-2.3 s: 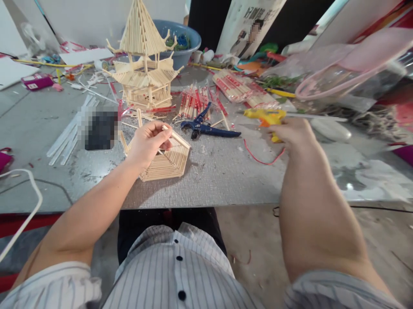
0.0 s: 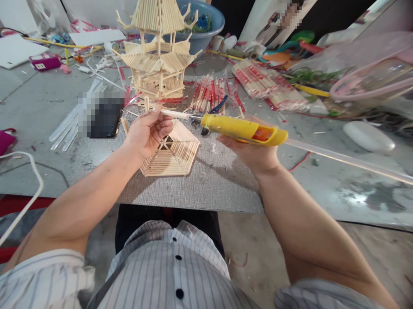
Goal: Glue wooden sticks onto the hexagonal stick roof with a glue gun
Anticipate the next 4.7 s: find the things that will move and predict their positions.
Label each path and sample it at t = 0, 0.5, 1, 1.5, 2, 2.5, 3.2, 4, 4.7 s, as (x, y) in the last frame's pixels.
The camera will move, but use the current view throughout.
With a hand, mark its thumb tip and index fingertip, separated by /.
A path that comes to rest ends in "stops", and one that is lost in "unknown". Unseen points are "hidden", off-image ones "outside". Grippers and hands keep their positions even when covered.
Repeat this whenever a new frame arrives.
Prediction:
yellow hot glue gun: (244, 130) (243, 131) (245, 129) (243, 131) (245, 131) (246, 130) (244, 130) (252, 123) (249, 124)
short wooden stick: (174, 114) (174, 113) (174, 113) (174, 113) (175, 114) (175, 114) (173, 114) (148, 156) (147, 160)
left hand: (159, 110)/(165, 115) (158, 108)/(164, 113) (159, 109)/(166, 114) (158, 108)/(164, 110) (159, 108)/(165, 112) (159, 108)/(166, 110) (159, 107)/(164, 110) (147, 150)/(149, 153) (145, 158)/(148, 162)
right hand: (215, 136)/(226, 137) (215, 137)/(226, 136) (215, 138)/(226, 136) (213, 136)/(228, 138) (215, 137)/(228, 137) (215, 136)/(226, 135) (214, 138)/(225, 137) (222, 135)/(239, 130) (219, 135)/(237, 136)

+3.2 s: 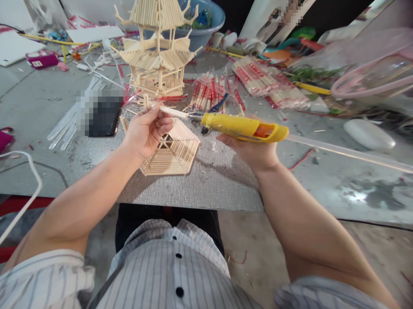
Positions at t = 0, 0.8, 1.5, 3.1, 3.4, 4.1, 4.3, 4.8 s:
yellow hot glue gun: (245, 128) (254, 121) (251, 122) hidden (248, 124) (203, 159) (196, 163) (189, 173)
short wooden stick: (173, 112) (148, 155) (147, 159) stops
left hand: (158, 105)/(163, 108) (146, 149)/(149, 152) (145, 157)/(147, 161) (144, 163)/(146, 165) (145, 162)/(146, 165) (147, 163)/(147, 164) (149, 166)/(146, 167) (149, 166)/(145, 168)
right hand: (214, 137)/(225, 135) (222, 133)/(240, 128) (219, 134)/(237, 134) unknown

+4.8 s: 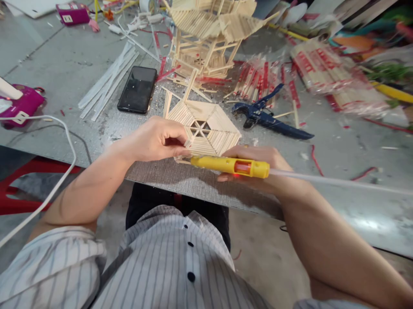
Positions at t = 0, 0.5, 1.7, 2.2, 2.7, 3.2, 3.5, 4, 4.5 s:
yellow hot glue gun: (231, 166) (230, 167) (229, 162) (225, 162) (236, 167) (210, 198) (202, 192) (199, 192) (272, 161)
right hand: (216, 178)/(223, 167) (214, 178)/(220, 167) (214, 172)/(225, 167) (213, 170)/(222, 164) (221, 175)/(229, 169) (215, 192)/(214, 193) (215, 188)/(211, 194) (218, 186)/(214, 192) (243, 168)/(252, 170)

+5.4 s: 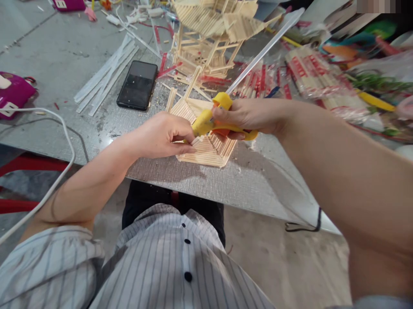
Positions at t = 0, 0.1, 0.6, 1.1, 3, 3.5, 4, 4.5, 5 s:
yellow hot glue gun: (213, 118) (212, 118) (211, 117) (215, 118) (361, 137) (359, 147) (353, 153) stops
hexagonal stick roof: (201, 137) (201, 137) (201, 137) (201, 137) (201, 137) (201, 137) (201, 137) (213, 128) (210, 129)
short wooden stick: (192, 145) (192, 145) (192, 145) (192, 145) (186, 141) (182, 139) (183, 139) (188, 143) (190, 141)
left hand: (195, 149)/(187, 152) (196, 150)/(187, 152) (196, 151)/(186, 152) (196, 151)/(187, 151) (191, 145)/(219, 122) (189, 142)/(217, 122) (193, 147)/(221, 125) (191, 147)/(217, 129) (197, 153)/(214, 139)
right hand: (204, 114)/(217, 135) (202, 113)/(217, 135) (198, 114)/(219, 130) (206, 120)/(224, 134) (362, 116)/(350, 132) (361, 131)/(341, 151) (370, 131)/(365, 143) (214, 151)/(210, 152) (205, 163)/(204, 159)

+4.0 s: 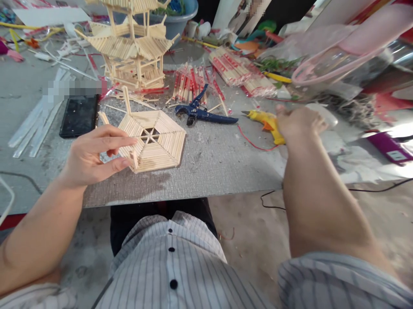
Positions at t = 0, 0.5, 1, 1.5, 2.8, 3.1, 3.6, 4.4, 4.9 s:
short wooden stick: (135, 156) (139, 158) (141, 156) (142, 162) (140, 162) (140, 162) (135, 161) (103, 140) (100, 131)
left hand: (133, 164)/(139, 143) (129, 166)/(133, 149) (137, 170)/(142, 154) (136, 162)/(141, 158) (105, 122)/(100, 110) (100, 136)/(102, 130) (102, 147)/(101, 125) (90, 110)/(102, 112) (69, 101)/(104, 109)
right hand: (277, 108)/(277, 117) (161, 159)/(161, 160) (160, 172)/(159, 168) (159, 172)/(160, 168) (160, 172)/(161, 167) (168, 147)/(169, 142) (176, 140)/(180, 138) (172, 164)/(172, 155) (171, 168)/(167, 158)

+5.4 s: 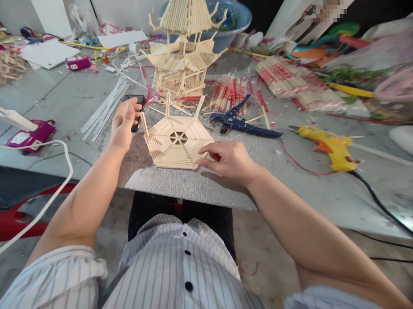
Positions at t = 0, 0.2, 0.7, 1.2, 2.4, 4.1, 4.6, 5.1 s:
hexagonal stick roof: (179, 142) (178, 141) (178, 141) (178, 141) (178, 141) (178, 141) (178, 142) (187, 155)
short wooden stick: (145, 124) (144, 125) (144, 125) (144, 125) (144, 125) (144, 125) (144, 126) (155, 153)
left hand: (128, 103)/(137, 102) (124, 102)/(135, 106) (151, 119)/(146, 110) (148, 116)/(149, 115) (146, 116)/(147, 118) (129, 110)/(136, 107) (121, 104)/(143, 119) (141, 111)/(151, 127)
right hand: (197, 160)/(199, 155) (211, 140)/(212, 144) (196, 104)/(194, 104) (166, 98)/(164, 98) (179, 88)/(176, 79) (213, 134)/(207, 133) (205, 142)/(204, 138) (212, 135)/(214, 133)

